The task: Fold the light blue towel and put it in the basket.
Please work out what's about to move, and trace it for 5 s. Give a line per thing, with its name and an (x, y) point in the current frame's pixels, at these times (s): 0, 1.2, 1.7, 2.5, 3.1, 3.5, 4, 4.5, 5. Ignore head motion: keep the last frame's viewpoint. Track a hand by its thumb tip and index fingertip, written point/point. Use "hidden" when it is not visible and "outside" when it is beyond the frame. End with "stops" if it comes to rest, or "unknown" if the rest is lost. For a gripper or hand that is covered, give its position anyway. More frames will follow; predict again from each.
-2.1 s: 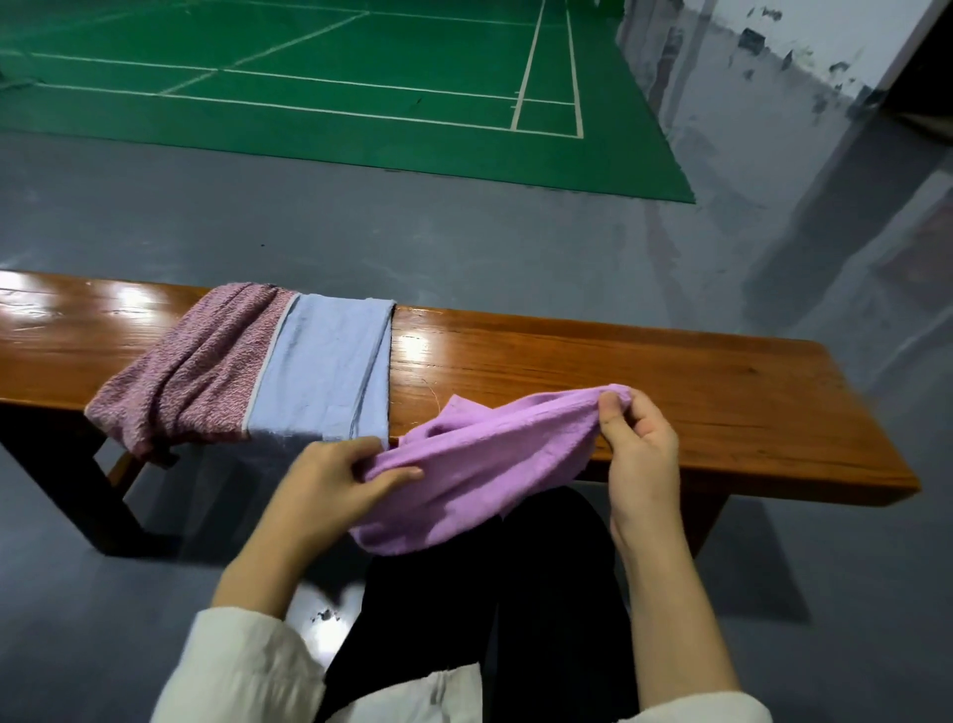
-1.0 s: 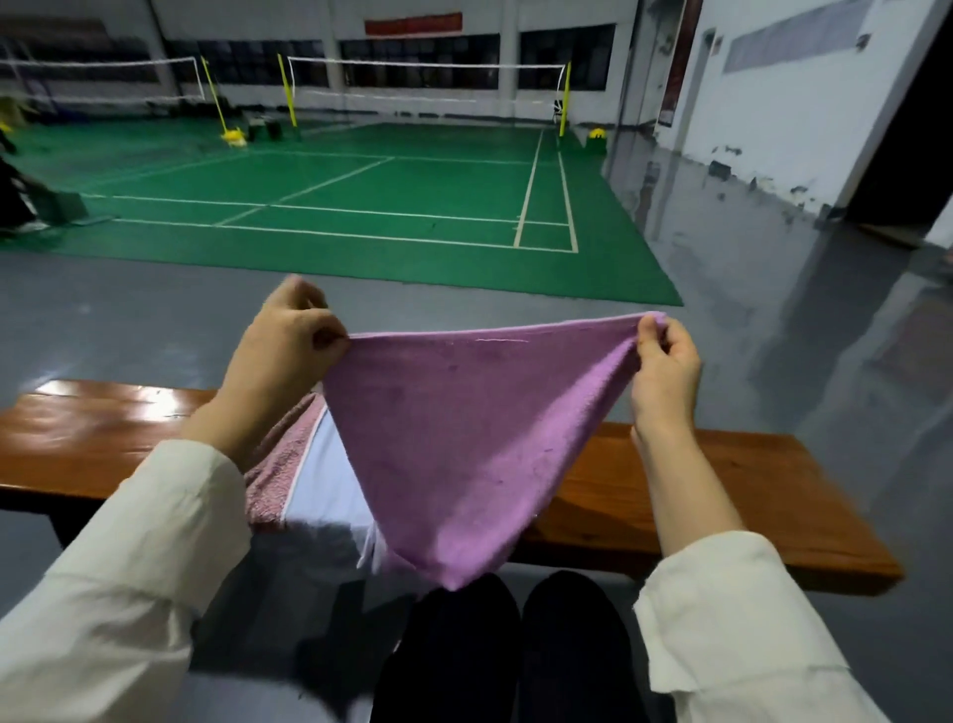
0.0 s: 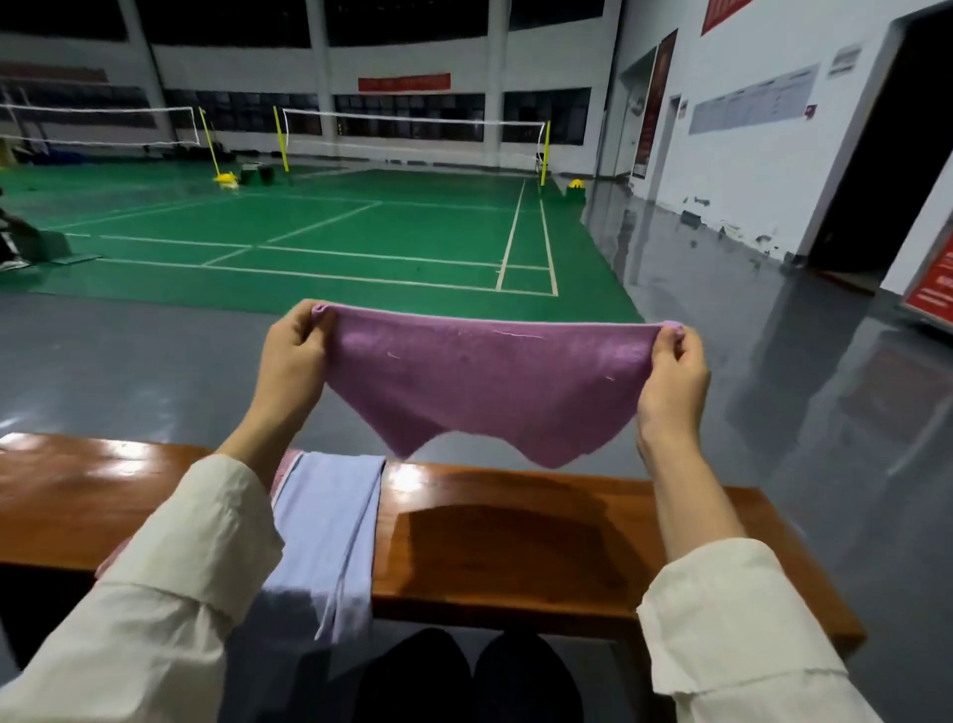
purple towel: (491, 385) (493, 551) (486, 549) (469, 583) (497, 545) (506, 517) (479, 517) (468, 495) (455, 573)
left hand: (329, 313)/(343, 325) (374, 507)/(376, 506) (400, 488)/(390, 502) (442, 501)/(452, 496) (417, 524)/(428, 509) (419, 452)/(390, 462) (407, 360)/(410, 366) (405, 458)/(406, 454) (421, 555)/(413, 566)
right hand: (673, 326)/(649, 330) (408, 506)/(410, 505) (406, 507)/(405, 501) (443, 507)/(442, 482) (522, 451)/(517, 447) (570, 389)/(562, 398) (567, 336)/(555, 352) (550, 457)/(542, 460) (525, 523)/(521, 525)

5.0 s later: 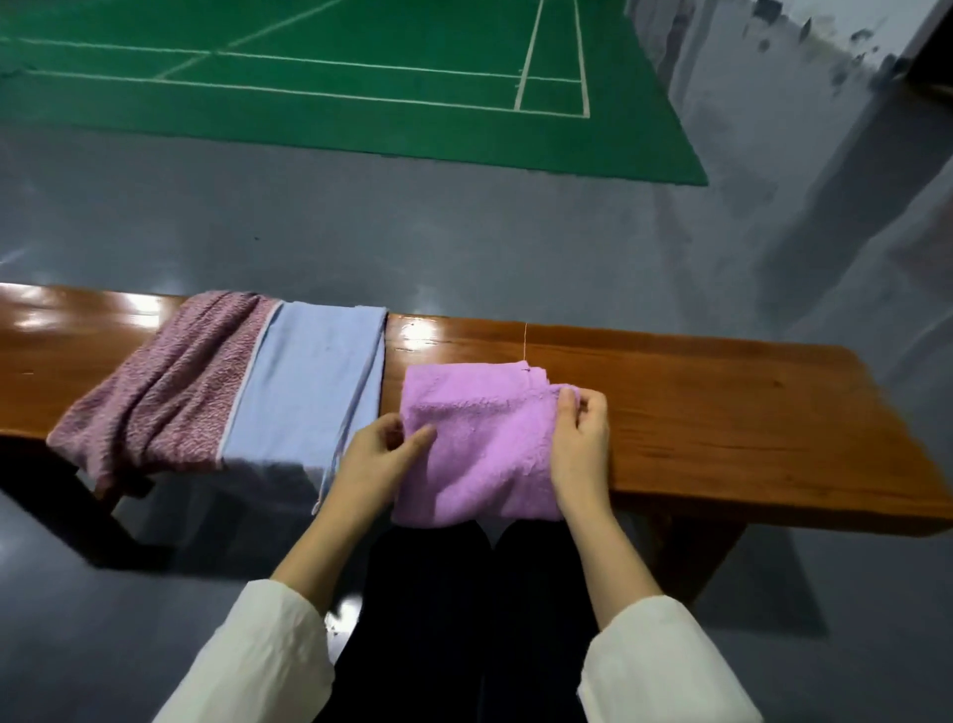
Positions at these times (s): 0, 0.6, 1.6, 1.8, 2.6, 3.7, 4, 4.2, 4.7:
purple towel: (479, 444) (477, 409) (527, 421) (673, 464) hidden hidden outside hidden hidden
left hand: (436, 424)/(426, 436) (428, 377)/(415, 383) (476, 376)/(467, 393) (581, 378)/(568, 393) outside outside outside outside outside
right hand: (570, 387)/(565, 388) (548, 348)/(548, 354) (583, 392)/(594, 403) (726, 428)/(739, 444) unknown

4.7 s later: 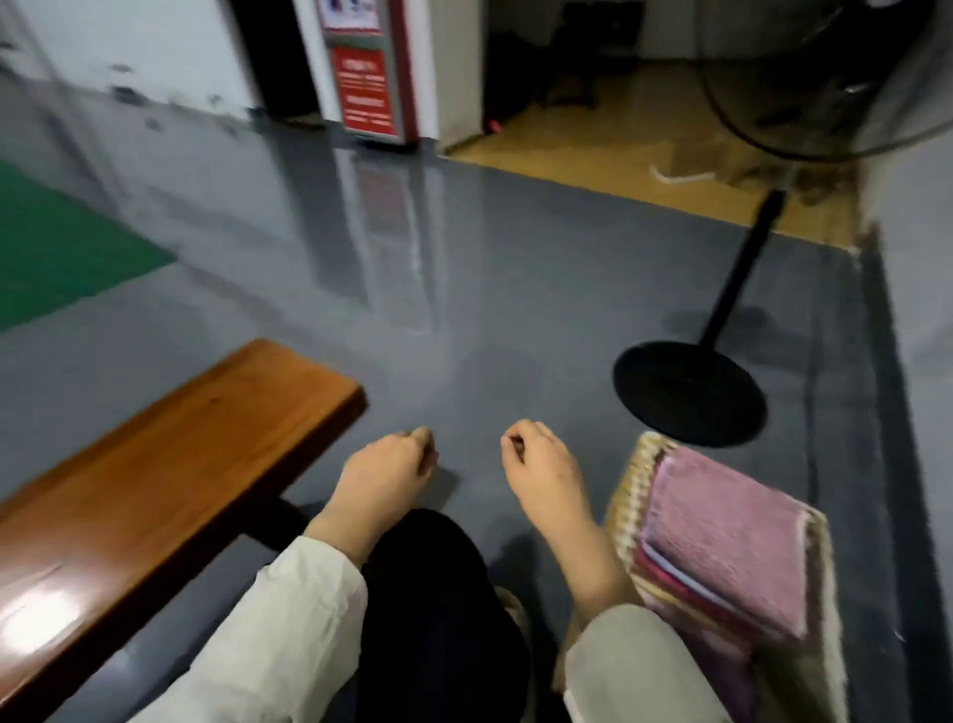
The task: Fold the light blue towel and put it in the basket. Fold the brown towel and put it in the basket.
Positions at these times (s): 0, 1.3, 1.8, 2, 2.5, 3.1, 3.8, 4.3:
left hand: (437, 444)/(427, 444) outside outside outside outside outside outside outside
right hand: (506, 438)/(507, 444) outside outside outside outside outside outside outside

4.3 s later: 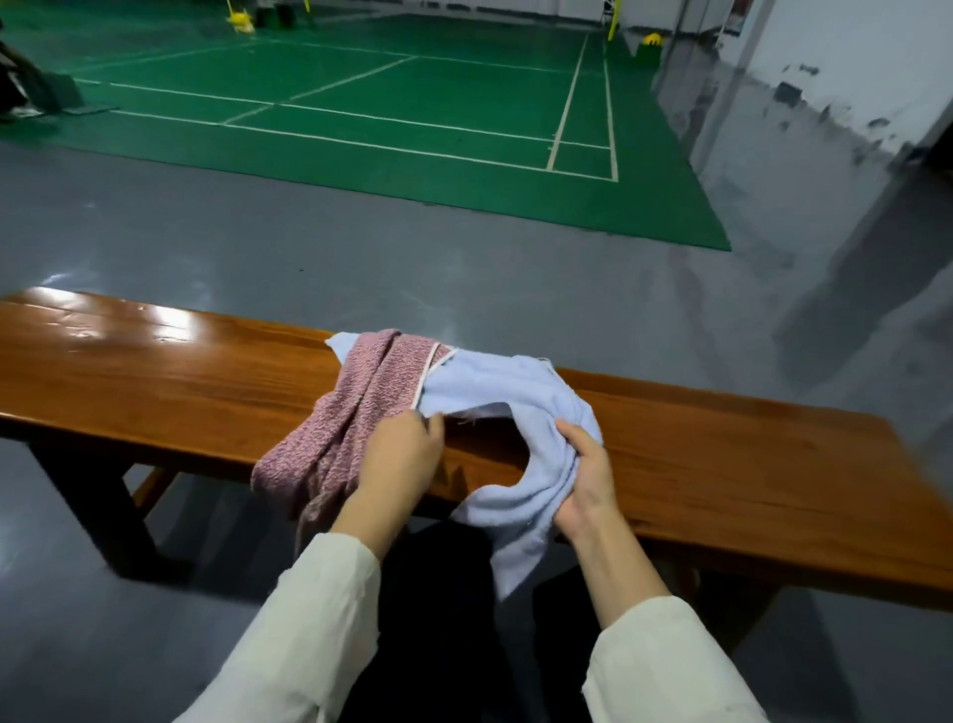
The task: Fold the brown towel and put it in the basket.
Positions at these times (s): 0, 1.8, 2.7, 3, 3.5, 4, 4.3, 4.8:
light blue towel: (533, 425) (666, 402) (627, 425) (667, 426) (596, 443) (595, 452) (581, 440) (556, 433)
reddish-brown speckled towel: (350, 417) (416, 453) stops
left hand: (434, 416)/(419, 441) (646, 386)/(632, 382) (585, 453)/(572, 470) (565, 418)/(564, 422) (528, 427)/(519, 420) (452, 408)/(435, 427) (541, 396)/(542, 355) (454, 344)/(434, 350)
right hand: (552, 418)/(537, 408) (640, 412)/(631, 404) (618, 441)/(620, 449) (576, 426)/(572, 426) (599, 401)/(606, 437) (626, 409)/(648, 456) (589, 382)/(580, 425) (613, 417)/(617, 434)

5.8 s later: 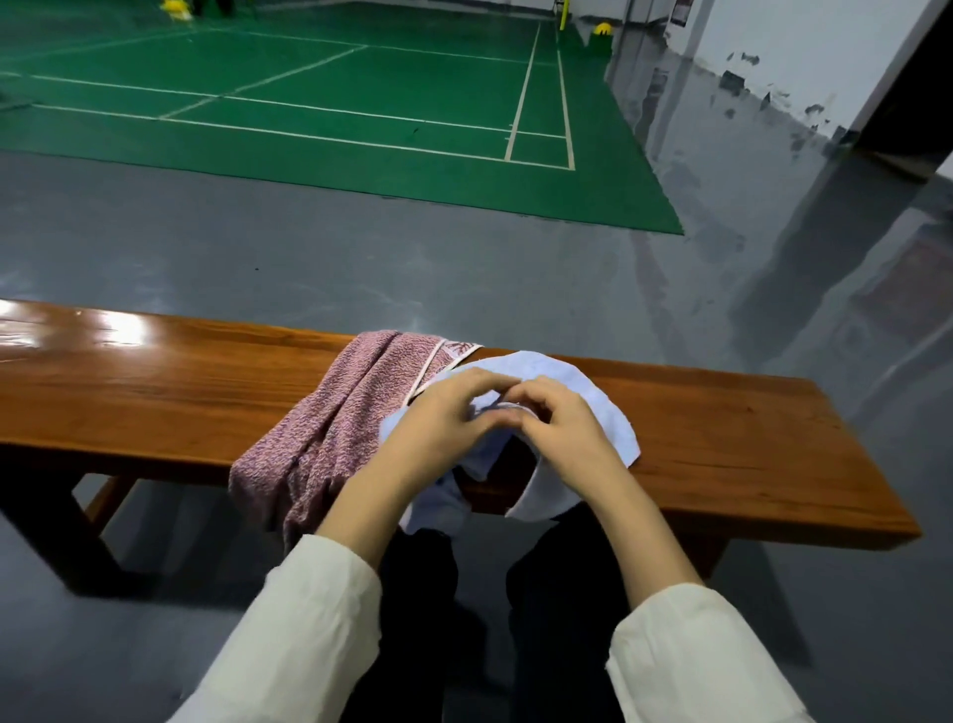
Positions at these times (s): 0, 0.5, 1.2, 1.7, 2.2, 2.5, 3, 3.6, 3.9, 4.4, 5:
light blue towel: (514, 376) (492, 418) (510, 435) (534, 412) (553, 428) (545, 428) (538, 432) (521, 445) (523, 449) (528, 418) (566, 308)
left hand: (520, 414)/(520, 388) (430, 403)/(420, 411) (520, 425)/(530, 415) (539, 438)/(533, 431) (582, 397)/(561, 412) (564, 386)/(547, 405) (554, 388)/(541, 411) (463, 447)/(412, 458) (414, 438)/(397, 442) (368, 333)/(352, 339) (332, 93)/(329, 122)
right hand: (508, 408)/(494, 404) (556, 422)/(534, 421) (552, 393)/(543, 431) (557, 403)/(558, 436) (588, 402)/(555, 420) (550, 420)/(540, 423) (542, 419)/(541, 427) (661, 402)/(644, 410) (688, 400)/(669, 395) (714, 329)/(697, 332) (860, 178)/(889, 222)

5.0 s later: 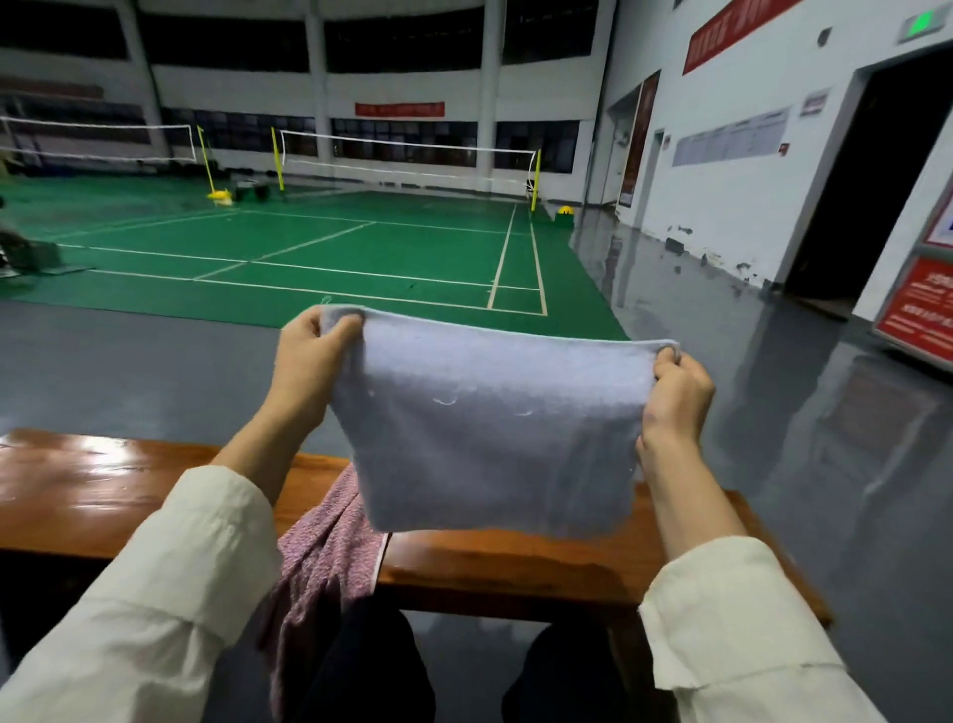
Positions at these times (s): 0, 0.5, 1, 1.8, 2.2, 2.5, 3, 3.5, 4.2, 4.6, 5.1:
light blue towel: (494, 425) (497, 401) (486, 533) (484, 534) (489, 537) (490, 535) (468, 542) (492, 560) (490, 552) (507, 463) (507, 505)
left hand: (365, 316)/(361, 328) (364, 270)/(369, 287) (372, 489)/(373, 505) (390, 469)/(394, 474) (395, 479)/(381, 485) (403, 475)/(388, 484) (441, 481)/(445, 474) (469, 546)/(463, 521) (419, 540)/(404, 546) (454, 395)/(454, 402) (454, 357)/(465, 360)
right hand: (657, 349)/(665, 375) (657, 310)/(642, 316) (629, 516)/(615, 519) (405, 483)/(407, 486) (409, 476)/(411, 479) (413, 477)/(412, 478) (448, 491)/(449, 490) (487, 512)/(482, 512) (529, 490)/(527, 487) (586, 405)/(588, 405) (582, 360)/(572, 366)

